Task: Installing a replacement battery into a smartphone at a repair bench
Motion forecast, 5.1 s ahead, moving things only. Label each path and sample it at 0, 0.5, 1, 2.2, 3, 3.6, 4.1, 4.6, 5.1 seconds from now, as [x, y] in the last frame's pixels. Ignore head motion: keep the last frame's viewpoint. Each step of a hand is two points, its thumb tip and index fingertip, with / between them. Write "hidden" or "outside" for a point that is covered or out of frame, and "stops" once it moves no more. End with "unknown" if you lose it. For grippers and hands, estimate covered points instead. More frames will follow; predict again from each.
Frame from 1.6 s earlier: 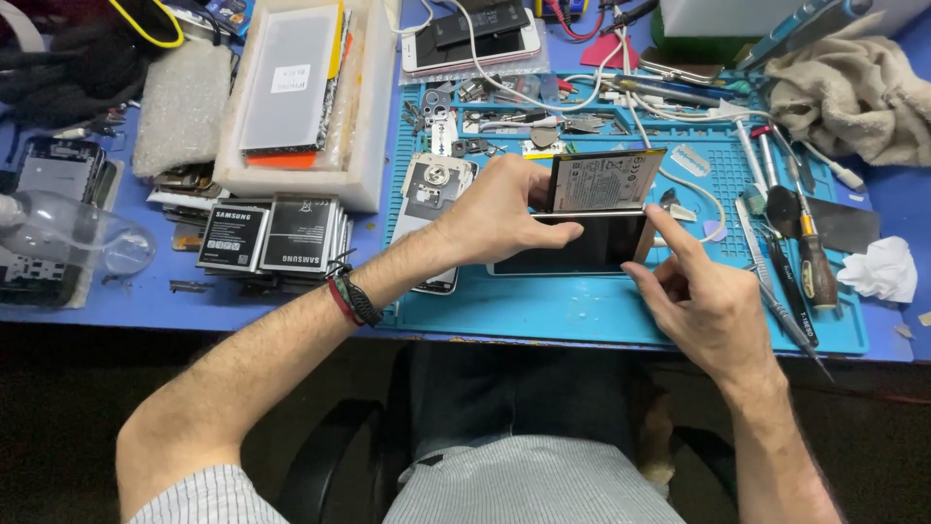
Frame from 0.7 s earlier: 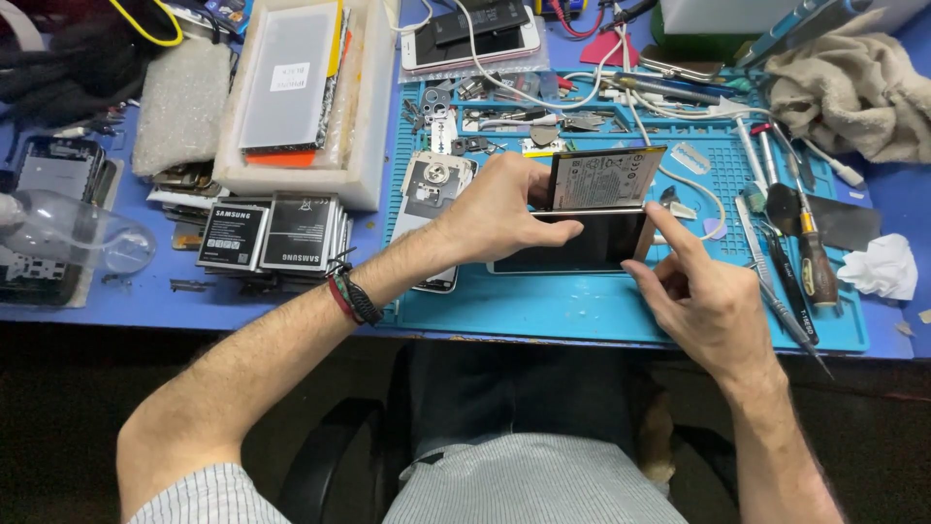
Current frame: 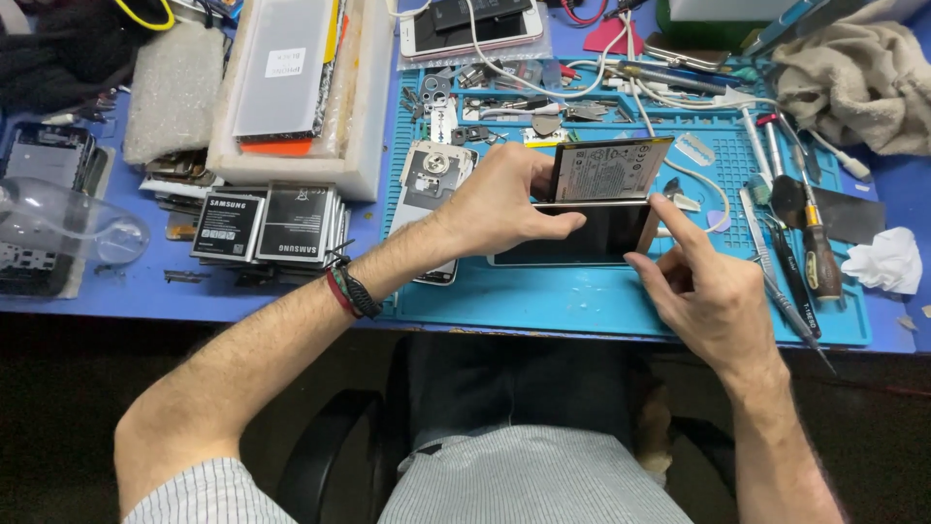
left hand: [582, 219]/[594, 197] [583, 220]/[591, 208] [559, 228]/[557, 222] [582, 221]/[590, 203] [581, 218]/[591, 201] [582, 222]/[582, 212] [582, 221]/[590, 203] [580, 219]/[596, 201] [583, 218]/[589, 183]
right hand: [633, 261]/[658, 199] [610, 269]/[625, 221] [539, 282]/[547, 210] [651, 240]/[648, 231] [617, 258]/[616, 250] [649, 238]/[648, 234] [630, 246]/[626, 240] [626, 246]/[624, 238] [633, 238]/[616, 231]

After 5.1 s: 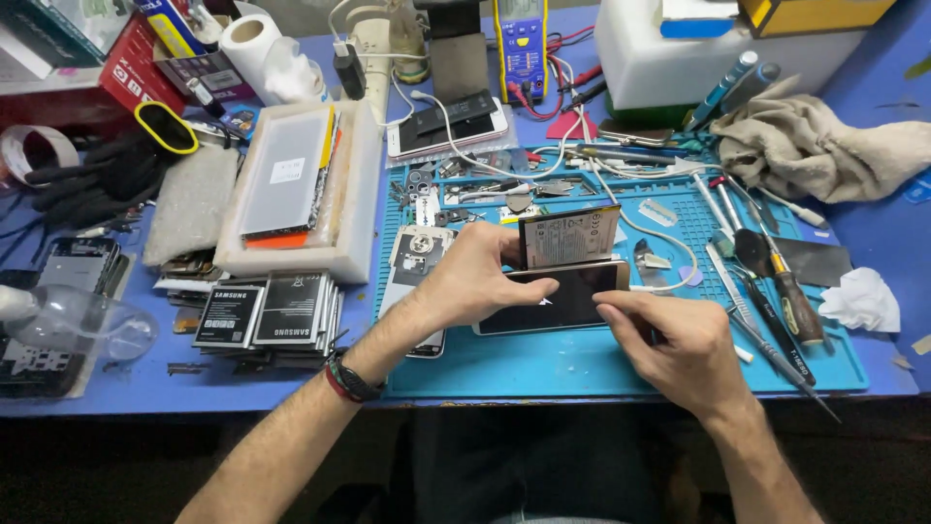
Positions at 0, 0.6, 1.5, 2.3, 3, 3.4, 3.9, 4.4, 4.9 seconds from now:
left hand: [557, 286]/[560, 254] [557, 287]/[557, 252] [553, 284]/[561, 254] [553, 283]/[561, 259] [555, 284]/[558, 263] [555, 284]/[558, 267] [555, 283]/[557, 270] [554, 285]/[561, 266] [553, 286]/[555, 275]
right hand: [603, 301]/[587, 296] [603, 302]/[591, 295] [603, 311]/[601, 296] [672, 324]/[685, 377] [618, 306]/[637, 344] [616, 306]/[635, 342] [613, 307]/[629, 340] stops

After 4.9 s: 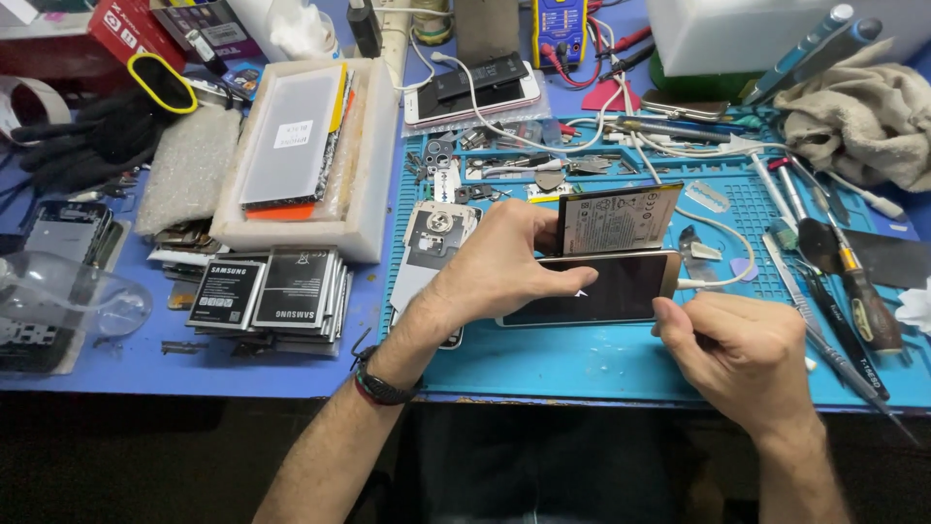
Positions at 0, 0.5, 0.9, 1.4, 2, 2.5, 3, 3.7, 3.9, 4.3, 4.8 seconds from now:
right hand: [660, 303]/[671, 340] [658, 303]/[679, 346] [657, 304]/[685, 350] [658, 303]/[693, 350] [660, 303]/[698, 351] [660, 302]/[679, 343] [657, 303]/[689, 349] [655, 304]/[691, 348] [656, 302]/[697, 350] [656, 301]/[697, 351] [665, 303]/[655, 290]

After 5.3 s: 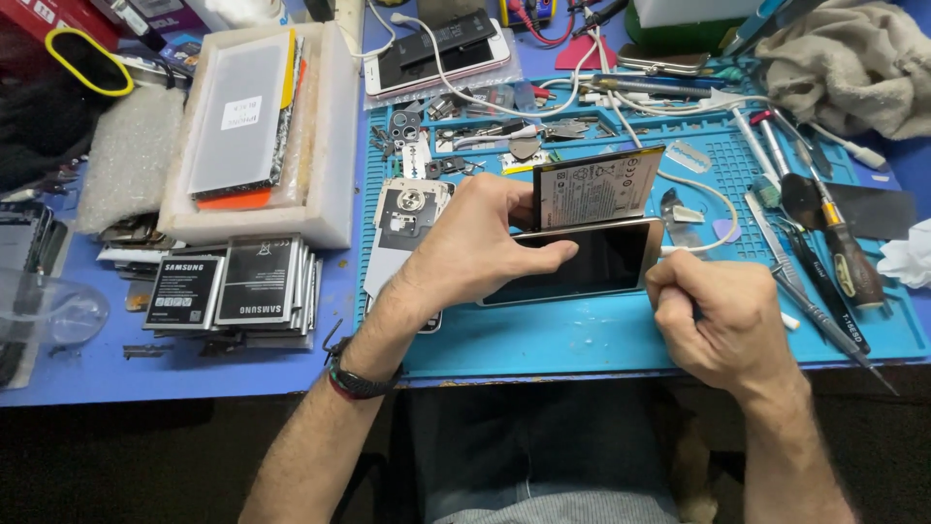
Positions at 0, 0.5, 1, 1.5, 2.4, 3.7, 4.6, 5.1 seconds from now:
left hand: [571, 248]/[570, 241] [571, 245]/[576, 234] [572, 245]/[572, 236] [572, 246]/[571, 240] [574, 249]/[581, 225] [570, 249]/[572, 240] [573, 249]/[579, 228] [574, 247]/[584, 222]
right hand: [673, 288]/[660, 305] [658, 286]/[661, 285] [673, 291]/[651, 304] [670, 290]/[651, 300] [710, 207]/[718, 181] [811, 271]/[790, 285] [750, 228]/[711, 221] [762, 265]/[775, 272]

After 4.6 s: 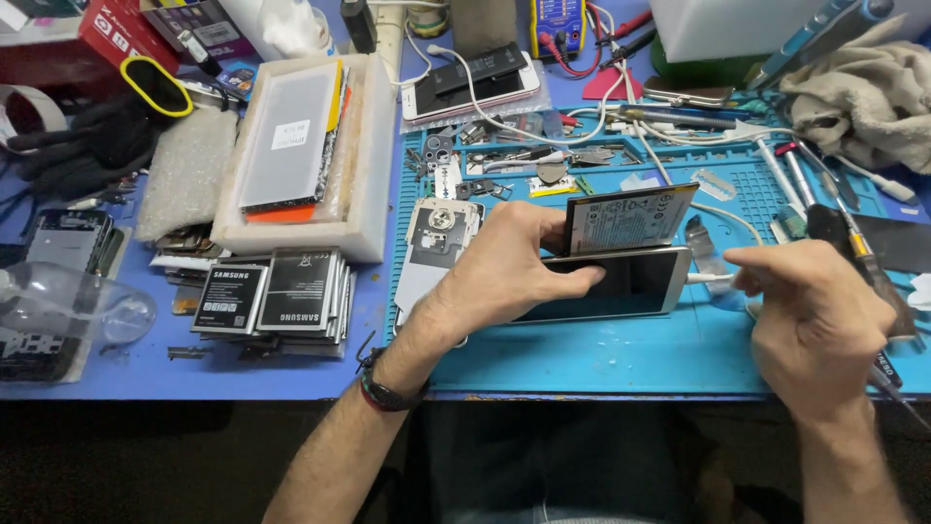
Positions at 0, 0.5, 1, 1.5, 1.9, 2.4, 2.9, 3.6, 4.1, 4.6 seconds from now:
right hand: [777, 257]/[737, 249] [788, 293]/[802, 301] [822, 297]/[786, 327] [846, 271]/[840, 290] [793, 298]/[767, 313] [818, 226]/[818, 213] [766, 239]/[780, 213] [748, 247]/[743, 243] [770, 239]/[762, 230] [786, 247]/[839, 236]

